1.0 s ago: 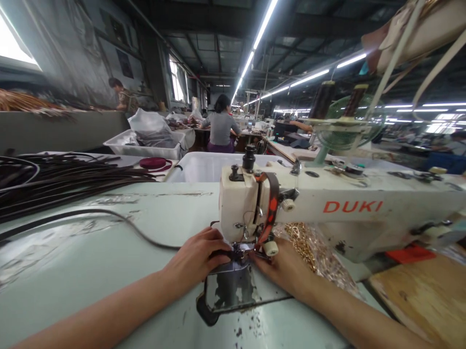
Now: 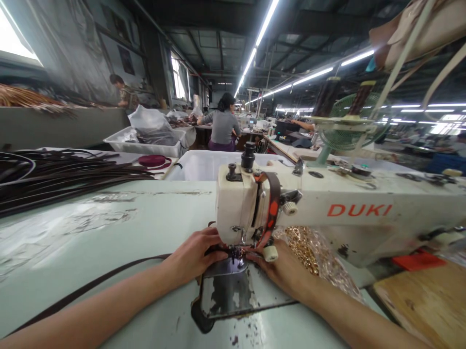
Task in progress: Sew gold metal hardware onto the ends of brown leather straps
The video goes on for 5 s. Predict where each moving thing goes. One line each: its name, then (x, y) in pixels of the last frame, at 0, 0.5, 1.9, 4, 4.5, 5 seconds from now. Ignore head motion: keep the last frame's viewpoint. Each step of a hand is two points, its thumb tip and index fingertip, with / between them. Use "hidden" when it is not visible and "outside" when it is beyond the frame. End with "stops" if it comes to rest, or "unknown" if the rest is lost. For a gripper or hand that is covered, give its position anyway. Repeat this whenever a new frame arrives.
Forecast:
brown leather strap: (116, 270) (161, 338) (240, 311) hidden (242, 323) (241, 332)
left hand: (227, 253)/(234, 252) (216, 283)/(233, 277) (218, 302)/(242, 281) unknown
right hand: (254, 255)/(251, 262) (251, 265)/(253, 250) (260, 272)/(243, 265) (242, 282)/(267, 290) (247, 291)/(254, 296) (244, 297)/(257, 297)

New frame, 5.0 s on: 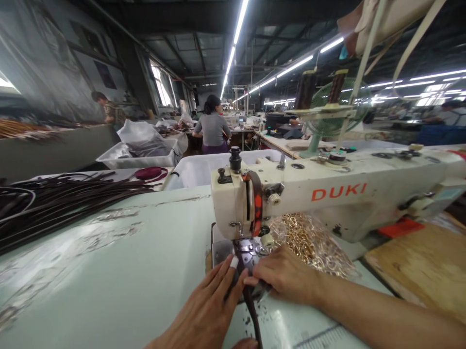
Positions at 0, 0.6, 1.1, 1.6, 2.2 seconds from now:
brown leather strap: (252, 312) (253, 313) (253, 314) (254, 319) (255, 323)
right hand: (251, 283)/(262, 282) (250, 292)/(263, 282) (250, 291)/(262, 281) (250, 296)/(262, 282) (256, 284)/(260, 285)

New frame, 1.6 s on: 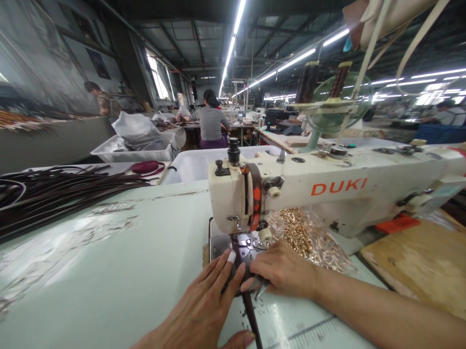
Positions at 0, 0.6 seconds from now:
right hand: (247, 290)/(260, 277) (253, 278)/(257, 279)

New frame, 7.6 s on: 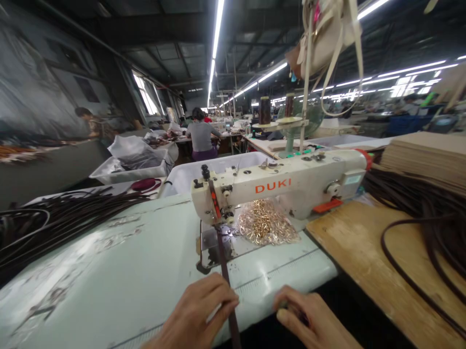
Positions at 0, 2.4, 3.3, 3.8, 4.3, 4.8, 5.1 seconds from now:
brown leather strap: (226, 279) (231, 299) stops
small metal thread snips: hidden (232, 230) (232, 227) (231, 226) (241, 250) hidden hidden
left hand: (234, 308)/(240, 314) (212, 233)/(210, 232) (214, 234)/(213, 232) (214, 232)/(214, 230) (228, 263)/(229, 255) (214, 235)/(219, 236) (215, 233)/(219, 234)

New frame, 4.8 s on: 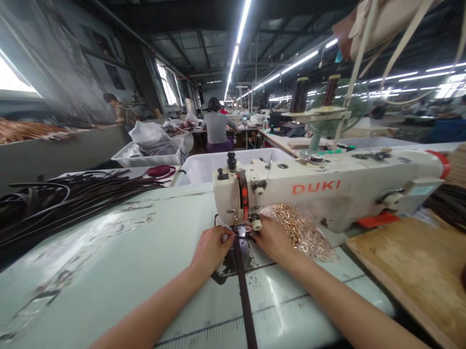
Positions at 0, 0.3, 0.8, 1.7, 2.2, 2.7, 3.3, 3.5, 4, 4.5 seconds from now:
brown leather strap: (244, 289) (244, 289) (244, 289) (244, 294) (245, 302) (213, 318) (220, 290) (228, 283) (231, 262) (113, 287)
small metal thread snips: hidden hidden hidden hidden (275, 223) (286, 231) (297, 296) (297, 300) hidden hidden
left hand: (232, 235)/(237, 238) (232, 233)/(236, 235) (232, 234)/(236, 235) (238, 243)/(236, 234) (238, 297)/(243, 260) outside/(223, 296) (216, 235)/(216, 223) (215, 243)/(216, 236) (221, 202)/(217, 197) (178, 238)/(176, 233)
right hand: (252, 229)/(252, 230) (251, 228)/(253, 230) (251, 228)/(252, 231) (250, 234)/(247, 229) (267, 228)/(267, 231) (286, 241)/(282, 233) (292, 290)/(290, 289) (291, 298)/(290, 298) unknown

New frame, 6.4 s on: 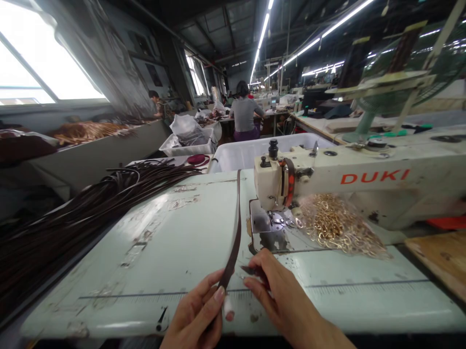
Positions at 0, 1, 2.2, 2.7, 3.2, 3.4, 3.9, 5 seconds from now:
brown leather strap: (231, 264) (228, 267) (248, 249) (250, 260) (246, 263) (246, 261) (246, 262) (245, 265)
small metal thread snips: (252, 271) (288, 288) hidden hidden hidden hidden hidden hidden
left hand: (229, 290)/(227, 271) (231, 286)/(234, 260) (248, 247)/(249, 241) (250, 255)/(251, 244) (250, 249)/(243, 262) stops
right hand: (249, 277)/(250, 273) (282, 297)/(270, 294) unknown

